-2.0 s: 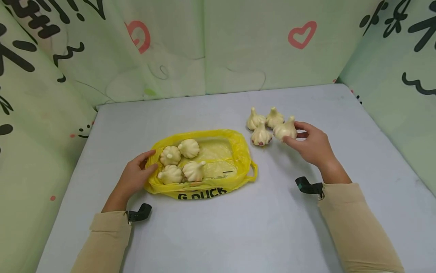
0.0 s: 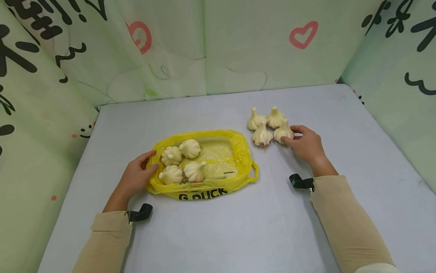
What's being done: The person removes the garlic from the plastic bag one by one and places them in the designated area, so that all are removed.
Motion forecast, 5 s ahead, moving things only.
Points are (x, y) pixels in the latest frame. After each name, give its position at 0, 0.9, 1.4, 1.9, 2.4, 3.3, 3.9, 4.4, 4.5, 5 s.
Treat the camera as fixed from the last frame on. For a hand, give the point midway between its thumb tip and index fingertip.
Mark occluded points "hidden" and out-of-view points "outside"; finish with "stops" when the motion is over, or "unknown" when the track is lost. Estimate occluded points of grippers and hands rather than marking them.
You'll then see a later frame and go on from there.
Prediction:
garlic bulb: (194, 171) (194, 171) (194, 171) (194, 171) (194, 171) (194, 171) (193, 172) (194, 169) (196, 166) (204, 158)
right hand: (290, 133) (288, 131) (293, 125) (280, 124) (250, 136) (204, 161) (197, 168) (198, 167) (199, 164) (206, 155)

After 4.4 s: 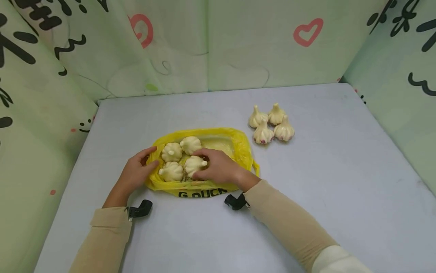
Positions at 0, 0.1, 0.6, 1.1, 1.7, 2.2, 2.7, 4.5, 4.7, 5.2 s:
garlic bulb: (195, 166) (196, 163) (205, 155) (212, 150) (225, 141) (251, 128) (281, 117) (300, 112) (299, 114) (297, 114)
right hand: (198, 164) (200, 161) (208, 152) (213, 148) (228, 140) (257, 126) (289, 114) (308, 110) (307, 112) (304, 113)

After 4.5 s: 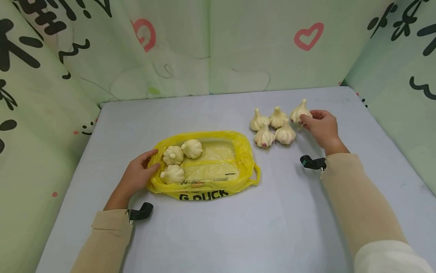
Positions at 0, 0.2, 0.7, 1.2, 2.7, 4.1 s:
right hand: (309, 113) (308, 115) (305, 116) (305, 114) (268, 120) (196, 148)

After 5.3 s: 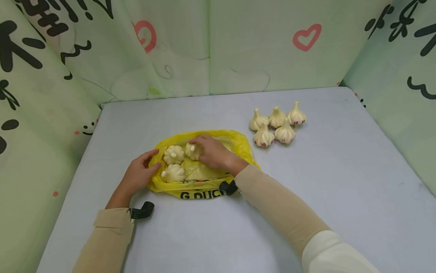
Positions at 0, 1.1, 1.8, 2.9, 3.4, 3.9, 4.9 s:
garlic bulb: (194, 150) (204, 145) (237, 128) (308, 107) (320, 106) (322, 109) (317, 115)
right hand: (202, 149) (210, 144) (246, 127) (315, 107) (326, 104) (329, 108) (324, 114)

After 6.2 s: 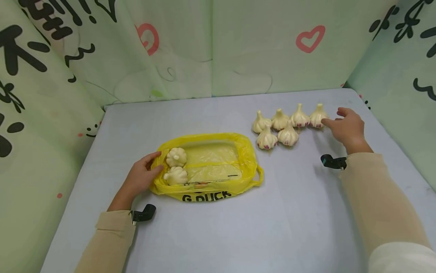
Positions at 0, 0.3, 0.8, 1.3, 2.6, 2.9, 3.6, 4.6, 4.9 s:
garlic bulb: (176, 176) (176, 176) (176, 176) (176, 176) (176, 176) (175, 176) (178, 174) (224, 144) (244, 140)
right hand: (335, 113) (335, 107) (316, 104) (259, 125) (183, 172) (181, 173) (185, 170) (233, 142) (252, 138)

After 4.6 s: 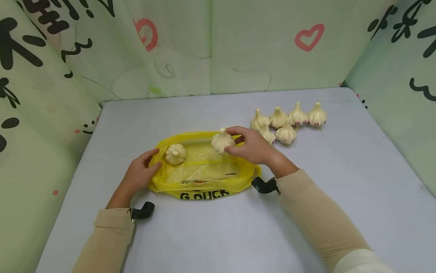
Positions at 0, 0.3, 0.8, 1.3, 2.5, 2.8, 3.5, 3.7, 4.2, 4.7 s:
garlic bulb: (223, 142) (242, 138) (273, 132) (300, 125) (307, 132) stops
right hand: (231, 140) (250, 136) (281, 130) (308, 124) (314, 129) (312, 130) (310, 129) (310, 130) (312, 132) (314, 134)

